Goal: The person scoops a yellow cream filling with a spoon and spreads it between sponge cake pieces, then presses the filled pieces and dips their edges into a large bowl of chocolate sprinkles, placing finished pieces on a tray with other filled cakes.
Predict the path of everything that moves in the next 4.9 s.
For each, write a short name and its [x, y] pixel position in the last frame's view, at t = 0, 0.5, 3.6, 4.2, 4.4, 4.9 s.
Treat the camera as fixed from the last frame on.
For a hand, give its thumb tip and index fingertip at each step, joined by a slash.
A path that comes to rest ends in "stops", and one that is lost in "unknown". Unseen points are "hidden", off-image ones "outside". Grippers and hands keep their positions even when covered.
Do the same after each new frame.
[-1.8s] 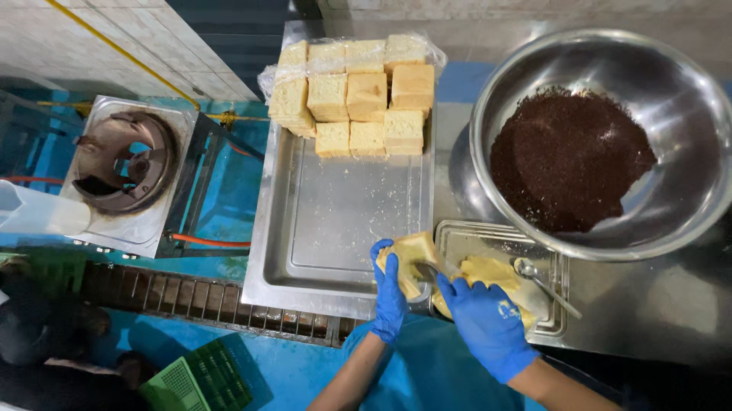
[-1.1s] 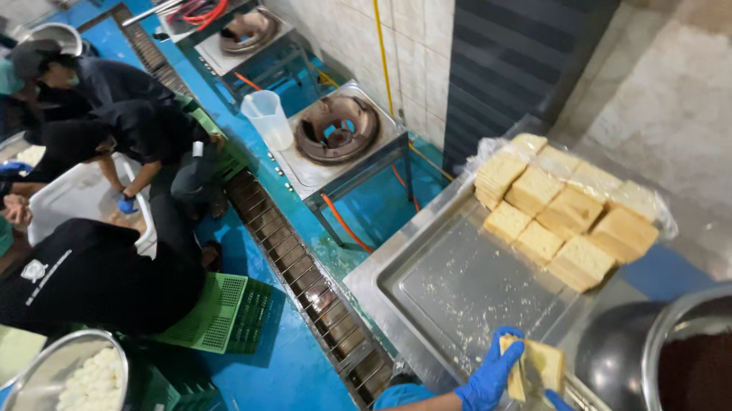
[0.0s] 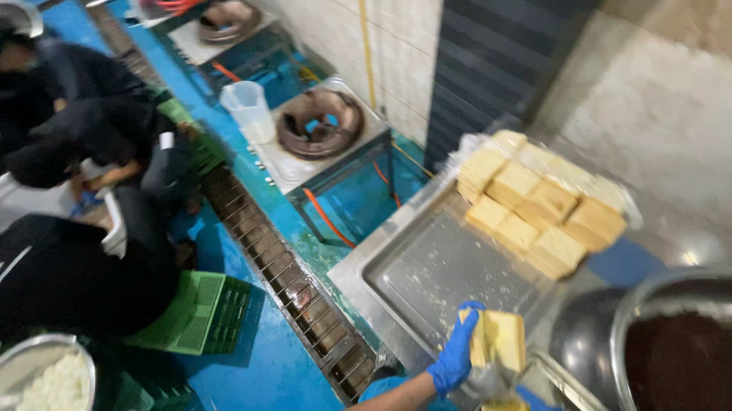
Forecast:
metal spoon: [503, 379] [499, 395] hidden hidden hidden hidden
split sponge cake piece: [494, 339] [488, 347] hidden hidden hidden outside
split sponge cake piece: [558, 251] [558, 251] hidden [525, 353] [532, 358] [479, 342]
right hand: [533, 380]/[525, 347] outside unknown

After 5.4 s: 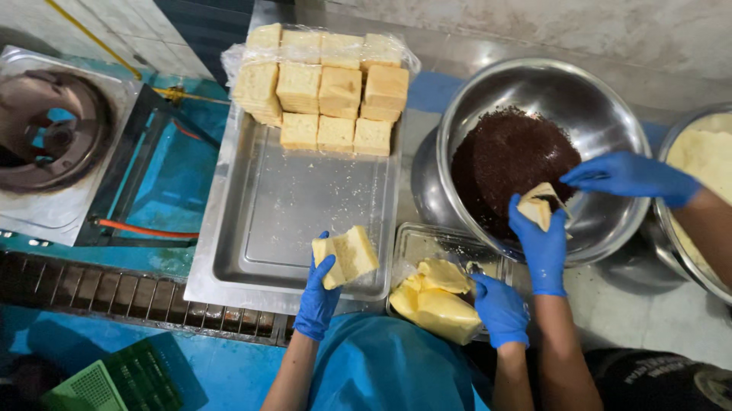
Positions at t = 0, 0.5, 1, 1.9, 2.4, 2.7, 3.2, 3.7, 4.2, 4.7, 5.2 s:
metal spoon: [474, 271] [472, 268] [430, 278] [402, 257] [396, 277] [406, 268] [399, 285] [470, 270] [472, 270] [403, 253] [380, 260]
split sponge cake piece: [345, 257] [356, 259] [357, 256] [378, 260] [383, 267] [387, 270] [383, 265] [368, 257] [362, 256] [366, 250] [381, 252]
left hand: [331, 260]/[326, 236] [341, 259]/[338, 235] [341, 258]/[337, 233] [369, 262]/[362, 231] [374, 265]/[373, 236] [376, 268]/[375, 240] [373, 261]/[373, 234] [350, 252]/[354, 230] [344, 249]/[345, 228] [342, 248]/[349, 229] [347, 248]/[361, 230]
right hand: [527, 234]/[509, 217] [563, 215]/[518, 197] [462, 282]/[451, 278] [436, 290]/[419, 270] [438, 304]/[416, 284] [440, 299]/[421, 280] [434, 303]/[416, 290] [470, 289]/[461, 281] [477, 287]/[467, 280] [429, 291]/[418, 269] [417, 307]/[399, 278]

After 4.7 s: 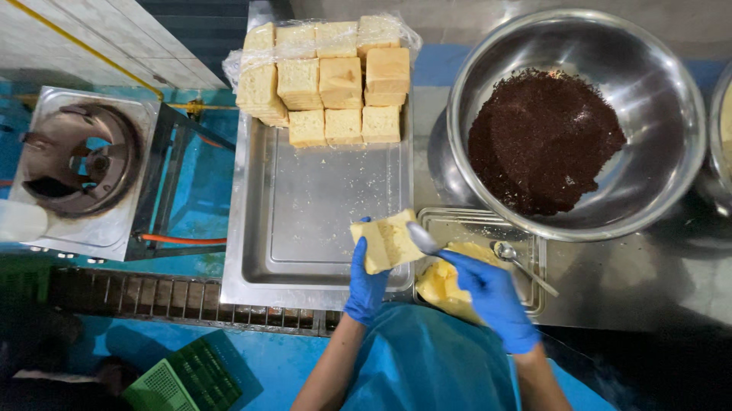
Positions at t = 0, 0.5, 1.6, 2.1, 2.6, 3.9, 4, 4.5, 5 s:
metal spoon: [424, 241] [399, 250] [410, 271] [402, 268] [404, 275] [428, 274] [425, 257] [442, 298] [450, 282]
split sponge cake piece: [387, 241] [406, 244] [400, 248] [398, 253] [385, 255] [393, 253] [392, 253] [438, 242] [597, 267]
left hand: [362, 241]/[368, 221] [366, 241]/[379, 222] [357, 243]/[375, 223] [357, 245]/[376, 224] [355, 245]/[371, 224] [371, 240]/[374, 226] [373, 242]/[379, 227] [383, 221]/[400, 206] [504, 221]/[528, 221]
right hand: [455, 277]/[441, 256] [443, 295]/[421, 266] [443, 302]/[418, 279] [442, 301]/[415, 277] [444, 303]/[418, 278] [463, 294]/[443, 269] [461, 287]/[442, 265] [476, 317]/[463, 301] [529, 273]/[518, 237]

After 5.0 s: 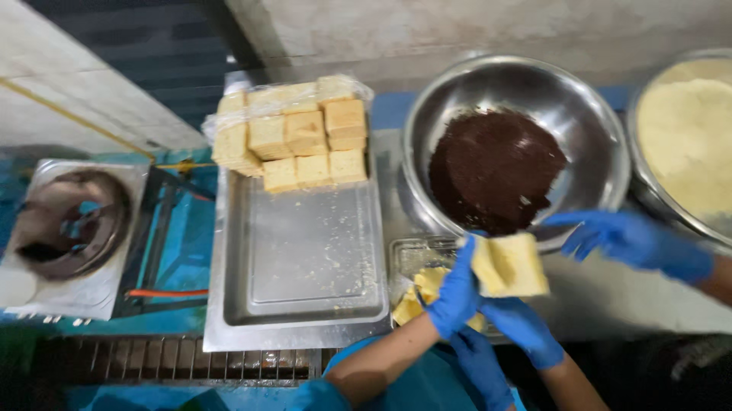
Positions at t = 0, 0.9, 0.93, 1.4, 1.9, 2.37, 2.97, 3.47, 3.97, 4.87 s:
metal spoon: [429, 308] [442, 286] [440, 284] [445, 287] [399, 231] [390, 275] [419, 271] [474, 272] [475, 272] [402, 278]
split sponge cake piece: [510, 265] [476, 178] stops
split sponge cake piece with golden crust: [344, 118] [344, 118] [344, 118] [349, 119] [379, 268] [368, 298] [362, 286] [359, 290] [354, 289] [374, 287]
left hand: [468, 242]/[492, 240] [373, 158]/[354, 137] [367, 149]/[346, 126] [374, 127]/[344, 96] [388, 291]/[350, 242] [362, 302]/[366, 268] [372, 293]/[347, 272] [361, 298]/[337, 271] [359, 294]/[339, 270] [361, 295]/[361, 268]
right hand: [496, 289]/[482, 255] [553, 243]/[534, 224] [553, 239]/[534, 221] [523, 212]/[508, 196] [527, 252]/[499, 233] [542, 235]/[519, 210] [563, 215]/[543, 192] [563, 218]/[542, 196] [477, 276]/[471, 261] [433, 304]/[419, 289]

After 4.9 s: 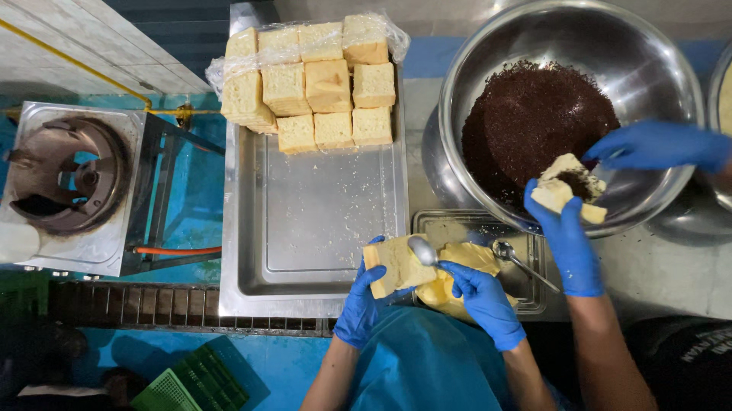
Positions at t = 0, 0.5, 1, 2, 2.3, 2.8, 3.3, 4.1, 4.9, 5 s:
metal spoon: [424, 252] [416, 283] [417, 256] [452, 264] [418, 249] [417, 252] [406, 277] [442, 270] [396, 269] [405, 287]
split sponge cake piece with golden crust: [399, 265] [400, 264] [398, 258] [387, 250] [398, 252] [402, 252] [399, 254] [383, 249] [394, 245] [390, 248]
left hand: [384, 271]/[381, 240] [393, 271]/[378, 235] [400, 277]/[377, 236] [380, 264]/[361, 230] [390, 267]/[371, 232] [394, 267]/[374, 230] [389, 269]/[375, 229] [361, 257]/[359, 230] [355, 252]/[370, 226] [351, 251]/[367, 225]
right hand: [455, 281]/[441, 264] [455, 300]/[430, 279] [453, 296]/[435, 275] [489, 283]/[470, 271] [455, 280]/[438, 260] [454, 287]/[434, 264] [453, 298]/[431, 284] [478, 286]/[464, 279] [445, 308]/[415, 275] [450, 314]/[417, 281]

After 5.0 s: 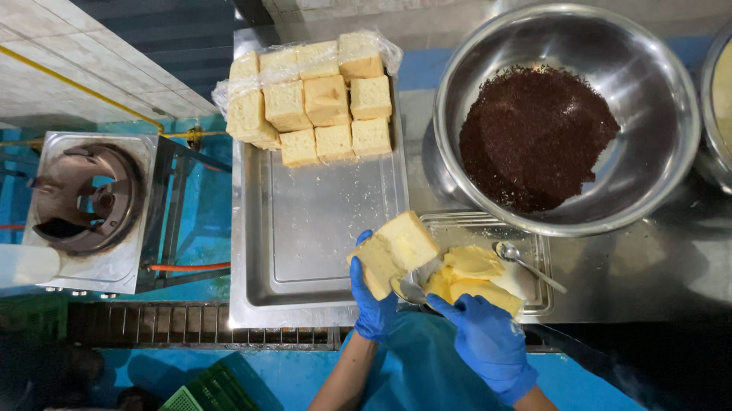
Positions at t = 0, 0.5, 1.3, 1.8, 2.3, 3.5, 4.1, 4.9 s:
metal spoon: [411, 292] [409, 270] [408, 265] [402, 273] [409, 296] [467, 292] [460, 288] [463, 272]
split sponge cake piece with golden crust: [393, 253] [399, 257] [405, 252] [400, 252] [404, 254] [458, 231] [501, 228] [606, 231]
left hand: [355, 258]/[370, 232] [360, 261]/[375, 236] [360, 255]/[382, 231] [357, 257]/[378, 232] [356, 259]/[381, 232] [404, 214]/[446, 197] [451, 210]/[488, 196] [566, 203]/[589, 212]
right hand: [456, 318]/[421, 285] [452, 313]/[421, 285] [457, 315]/[425, 281] [452, 316]/[423, 282] [455, 326]/[422, 295] [492, 327]/[481, 301] [472, 306]/[465, 292] [564, 237]/[546, 222]

